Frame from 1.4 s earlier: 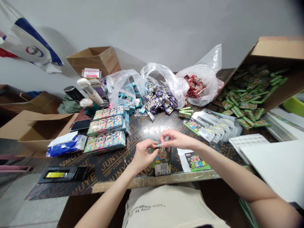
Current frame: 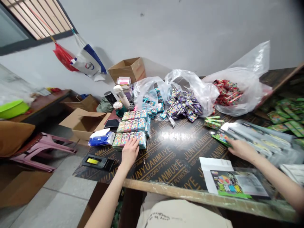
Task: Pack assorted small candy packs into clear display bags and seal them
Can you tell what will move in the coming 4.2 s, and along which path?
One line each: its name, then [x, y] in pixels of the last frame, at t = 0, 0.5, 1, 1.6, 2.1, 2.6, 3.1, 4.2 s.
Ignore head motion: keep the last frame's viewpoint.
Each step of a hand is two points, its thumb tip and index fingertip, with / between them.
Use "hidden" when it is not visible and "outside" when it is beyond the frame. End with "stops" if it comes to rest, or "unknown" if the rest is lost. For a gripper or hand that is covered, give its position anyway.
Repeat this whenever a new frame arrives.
clear display bag with printed card: [227, 141] [213, 149] [182, 161] [178, 169] [180, 173] [179, 164] [177, 151] [189, 170]
left hand: [138, 146]/[141, 139] [180, 154]/[171, 137] [179, 162]/[185, 156] [183, 175]/[190, 160] [181, 164]/[182, 160] [177, 154]/[176, 157] [177, 158]/[176, 151] [186, 159]/[187, 156]
right hand: [230, 145]/[226, 139] [207, 146]/[201, 141] [185, 152]/[187, 139] [185, 165]/[189, 160] [183, 161]/[177, 145] [178, 148]/[176, 146] [182, 157]/[179, 149] [193, 156]/[188, 151]

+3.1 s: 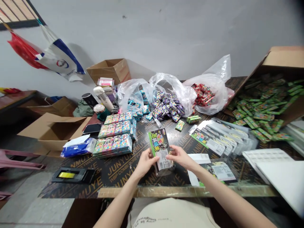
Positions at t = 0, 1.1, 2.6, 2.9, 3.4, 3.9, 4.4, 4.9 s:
clear display bag with printed card: [161, 151] [171, 167] [162, 163] [153, 154] [153, 160] [152, 166] stops
blue candy pack: hidden hidden hidden hidden hidden [152, 116] [146, 127] [158, 143]
left hand: [162, 158]/[161, 151] [170, 158]/[170, 154] [154, 151]/[154, 150] [138, 156]/[134, 152] [160, 170]/[156, 151] [163, 180]/[160, 156] [164, 180]/[160, 156] [154, 142]/[157, 144]
right hand: [167, 156]/[164, 149] [176, 154]/[172, 150] [171, 170]/[169, 159] [162, 147]/[162, 143] [146, 118]/[146, 112] [152, 124]/[153, 122] [145, 132]/[147, 126] [166, 141]/[162, 139]

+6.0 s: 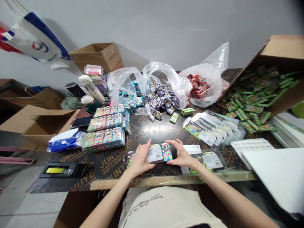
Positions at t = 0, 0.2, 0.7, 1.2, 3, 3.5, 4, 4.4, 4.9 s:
purple candy pack: [157, 115] [157, 115] [160, 115] [153, 137] hidden hidden hidden hidden hidden
red candy pack: hidden hidden hidden hidden hidden hidden [182, 96] [170, 119] [158, 145]
pair of red candy packs: hidden hidden hidden hidden hidden hidden [184, 110] [173, 133] [171, 135]
left hand: [154, 164]/[152, 140] [154, 162]/[150, 139] [153, 166]/[154, 143] [149, 136]/[152, 140] [151, 162]/[155, 147] unknown
right hand: [168, 163]/[166, 143] [167, 163]/[167, 137] [159, 117]/[162, 109] [158, 144]/[159, 133] [190, 95]/[192, 94] unknown

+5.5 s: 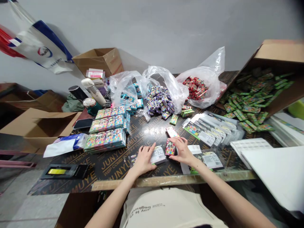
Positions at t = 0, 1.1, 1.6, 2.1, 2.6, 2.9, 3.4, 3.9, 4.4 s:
clear display bag with printed card: [149, 157] [144, 159] [145, 161] [148, 156] [140, 156] [138, 159] [144, 154] [160, 157] [161, 157]
red candy pack: [170, 148] [163, 158] [161, 158] [161, 151] hidden hidden hidden hidden hidden
green candy pack: [174, 119] [173, 120] [170, 146] [170, 145] [170, 147] [169, 147] [160, 148] [158, 140] hidden
left hand: [156, 167]/[156, 144] [159, 168]/[167, 151] [158, 170]/[164, 153] [157, 161]/[153, 141] [152, 160]/[147, 139] [149, 162]/[147, 140] [154, 160]/[149, 137] [152, 140]/[155, 140] [157, 139]/[156, 139]
right hand: [171, 157]/[169, 140] [173, 126]/[172, 113] [171, 155]/[172, 135] [164, 149]/[160, 149] [167, 155]/[165, 140] [172, 154]/[168, 139] [164, 157]/[162, 137] [162, 134]/[165, 129] [165, 138]/[165, 136]

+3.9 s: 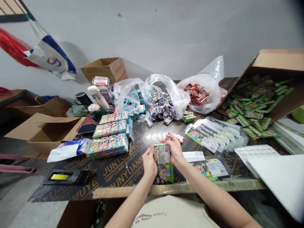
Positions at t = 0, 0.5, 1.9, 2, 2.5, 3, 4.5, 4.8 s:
left hand: [155, 146]/[158, 145] [160, 145]/[159, 144] [162, 147]/[167, 147] [162, 147]/[167, 147] [161, 149]/[161, 151] [162, 147]/[163, 146] [162, 148]/[163, 145] [164, 149]/[165, 147]
right hand: [165, 139]/[167, 135] [168, 144]/[168, 142] [198, 151]/[197, 152] [198, 149]/[197, 150] [164, 143]/[167, 145] [170, 138]/[171, 132] [196, 149]/[195, 146] [171, 145]/[170, 136]

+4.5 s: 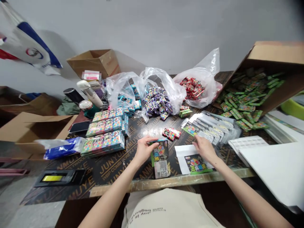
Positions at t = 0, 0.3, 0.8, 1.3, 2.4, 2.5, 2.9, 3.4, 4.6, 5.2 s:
clear display bag with printed card: [161, 158] [161, 160] [161, 161] [161, 161] [101, 141] stops
white sticker sheet: [184, 157] [184, 157] [184, 157] [184, 157] [186, 156] [185, 146] [162, 143] [163, 147] [163, 147] [166, 160]
left hand: [158, 143]/[159, 140] [161, 145]/[161, 142] [161, 146]/[162, 145] [157, 147]/[158, 148] [113, 145]/[114, 137] [113, 145]/[115, 138] [146, 146]/[144, 139] [158, 150]/[144, 134] [155, 147]/[154, 144] [157, 153]/[154, 152]
right hand: [192, 142]/[191, 139] [167, 140]/[167, 131] [167, 144]/[167, 135] [160, 140]/[163, 141] [190, 146]/[194, 146] [190, 142]/[192, 142] [173, 155]/[165, 152] [174, 146]/[177, 130] [171, 149]/[169, 144] [174, 149]/[173, 152]

